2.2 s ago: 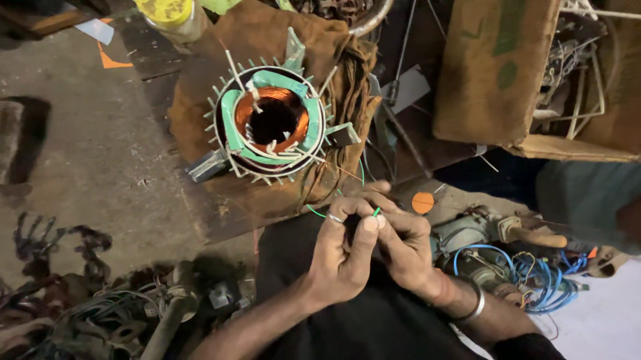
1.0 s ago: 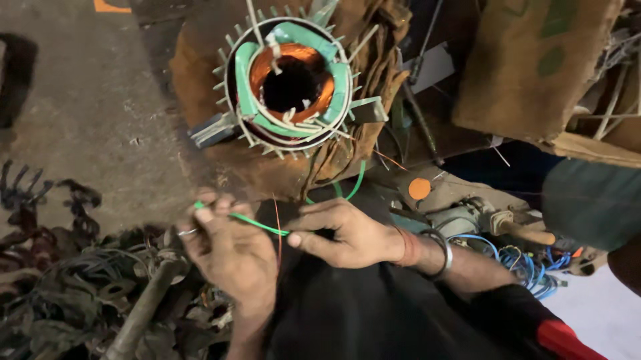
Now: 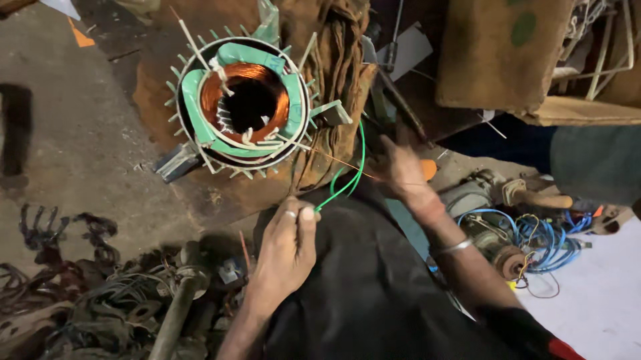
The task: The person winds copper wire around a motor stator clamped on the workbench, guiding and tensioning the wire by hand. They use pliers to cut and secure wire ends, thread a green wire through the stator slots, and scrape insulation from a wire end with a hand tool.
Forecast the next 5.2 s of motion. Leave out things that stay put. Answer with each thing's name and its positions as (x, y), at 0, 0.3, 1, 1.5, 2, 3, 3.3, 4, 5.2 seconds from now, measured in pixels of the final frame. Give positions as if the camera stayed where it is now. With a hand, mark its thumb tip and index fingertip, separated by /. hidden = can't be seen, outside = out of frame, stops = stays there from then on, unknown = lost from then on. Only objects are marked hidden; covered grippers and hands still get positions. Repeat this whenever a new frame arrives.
green insulated wire: (346, 187) (355, 180) (372, 165) (343, 180) (247, 259) (305, 261) (320, 235) (296, 281) (339, 189)
metal cutting pliers: (381, 112) (386, 116) (383, 219) (401, 188) (391, 114) stops
left hand: (308, 213)/(308, 217) (326, 206)/(323, 203) (343, 191)/(339, 191) (301, 207)/(308, 203) (243, 250)/(238, 236) (288, 255)/(288, 237) (307, 257)/(302, 234) (237, 302)/(225, 296) (329, 220)/(327, 213)
right hand: (364, 159)/(376, 129) (364, 159)/(381, 138) (385, 253)/(356, 217) (403, 209)/(392, 197) (388, 152)/(397, 126) (327, 254)/(312, 243) (326, 263)/(318, 239) (327, 278)/(312, 268) (342, 218)/(335, 206)

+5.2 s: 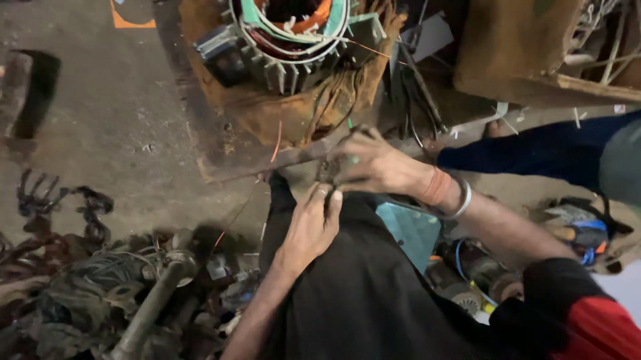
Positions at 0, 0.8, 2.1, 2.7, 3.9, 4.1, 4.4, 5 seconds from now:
green insulated wire: (351, 160) (317, 177) (308, 175) (387, 169) hidden hidden hidden hidden
metal cutting pliers: (409, 95) (421, 131) (339, 164) (416, 79) hidden hidden hidden hidden
left hand: (337, 191)/(335, 186) (311, 192)/(312, 183) (300, 194)/(302, 187) (384, 201)/(393, 190) (282, 92)/(270, 69) (295, 107)/(295, 83) (232, 116)/(232, 86) (297, 116)/(304, 98)
right hand: (350, 188)/(345, 174) (414, 147)/(417, 146) (349, 179)/(345, 184) (408, 120)/(421, 98) (424, 49)/(433, 23) (418, 55)/(427, 35) (364, 83)/(376, 59) (337, 42)/(343, 23)

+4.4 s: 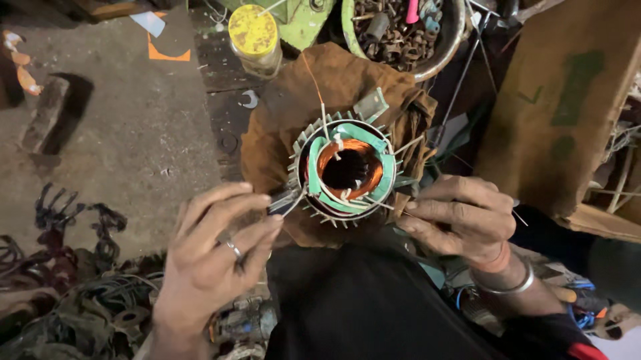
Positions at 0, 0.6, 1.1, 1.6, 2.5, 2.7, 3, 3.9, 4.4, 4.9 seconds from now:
left hand: (277, 232)/(283, 217) (335, 236)/(342, 220) (328, 230)/(334, 214) (342, 226)/(336, 222) (324, 149)/(307, 142) (322, 151)/(311, 139) (318, 178)/(308, 140) (294, 159)/(285, 137) (309, 162)/(306, 144) (297, 209)/(298, 192)
right hand: (396, 214)/(410, 198) (378, 185)/(384, 170) (373, 177)/(378, 159) (374, 176)/(374, 161) (376, 175)/(386, 159) (370, 182)/(381, 152) (421, 211)/(436, 164) (552, 266)/(537, 262) (443, 324)/(418, 291) (351, 176)/(342, 163)

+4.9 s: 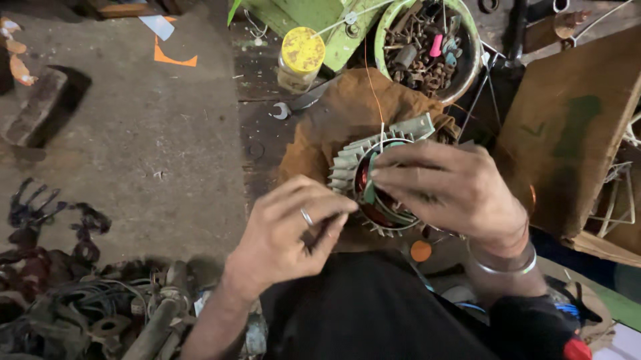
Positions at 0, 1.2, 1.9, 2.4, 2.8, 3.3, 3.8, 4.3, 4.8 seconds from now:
left hand: (341, 217)/(349, 201) (374, 148)/(381, 116) (370, 156)/(371, 127) (371, 152)/(372, 131) (372, 155)/(385, 114) (374, 151)/(389, 127) (377, 147)/(395, 112) (372, 147)/(377, 131) (369, 156)/(370, 144)
right hand: (391, 189)/(387, 176) (408, 164)/(407, 146) (410, 162)/(410, 141) (412, 171)/(412, 148) (406, 158)/(407, 139) (405, 158)/(414, 142) (403, 166)/(399, 147) (401, 184)/(408, 178) (431, 227)/(440, 220)

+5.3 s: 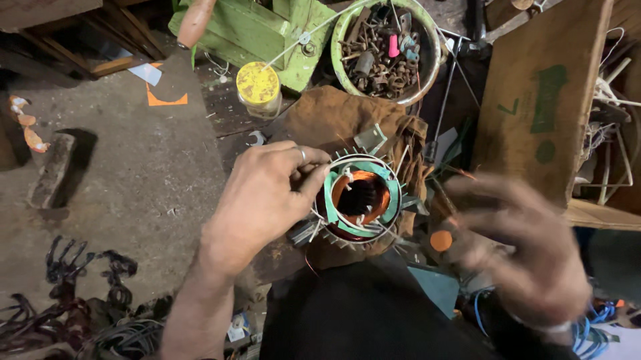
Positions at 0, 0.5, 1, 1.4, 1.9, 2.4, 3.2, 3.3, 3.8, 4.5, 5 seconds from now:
left hand: (325, 171)/(325, 155) (325, 171)/(325, 159) (319, 182)/(320, 167) (318, 186)/(325, 169) (315, 201)/(325, 175) (316, 196)/(319, 182) (325, 231)/(321, 196) (326, 229)/(325, 193) (326, 226)/(311, 201) (317, 232)/(305, 208) (325, 226)/(317, 203)
right hand: (468, 240)/(452, 214) (382, 169)/(378, 145) (390, 165)/(387, 152) (392, 166)/(377, 150) (379, 173)/(364, 154) (384, 177)/(358, 158) (380, 170)/(358, 154) stops

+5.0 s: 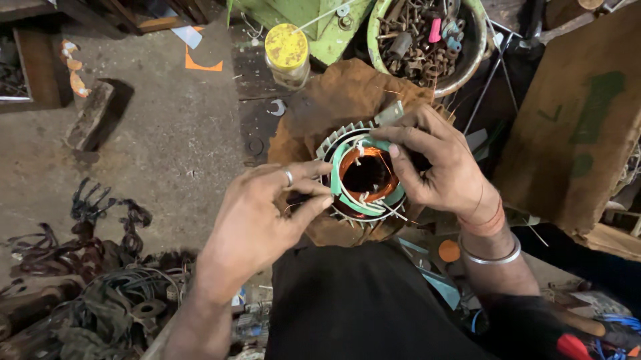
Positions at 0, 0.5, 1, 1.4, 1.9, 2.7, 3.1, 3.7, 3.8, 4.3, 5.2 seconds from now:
motor stator with copper windings: (365, 174) (365, 174) (365, 174) (365, 174) (365, 174) (345, 174) (313, 168) (342, 174) stops
brown cloth rag: (351, 135) (351, 135) (351, 135) (351, 135) (351, 135) (352, 145) (319, 139) (321, 144) stops
flat metal scraping blade: hidden hidden hidden hidden hidden hidden (437, 188) (400, 190) (402, 199) (418, 226) (358, 295)
left hand: (327, 200)/(324, 176) (329, 201)/(330, 165) (300, 223)/(290, 201) (224, 268)/(212, 252) (152, 206)/(133, 185) (279, 127)/(281, 130) (238, 157)/(239, 143) (195, 248)/(198, 227) (244, 271)/(248, 253) (274, 320)/(269, 313) outside
right hand: (393, 150)/(377, 134) (392, 151)/(376, 134) (474, 198)/(478, 182) (537, 250)/(550, 246) (445, 199)/(455, 186) (416, 271)/(415, 260) (440, 240)/(436, 230) (415, 200)/(415, 176) (416, 212)/(418, 184) (417, 237)/(423, 221) (389, 301)/(388, 294)

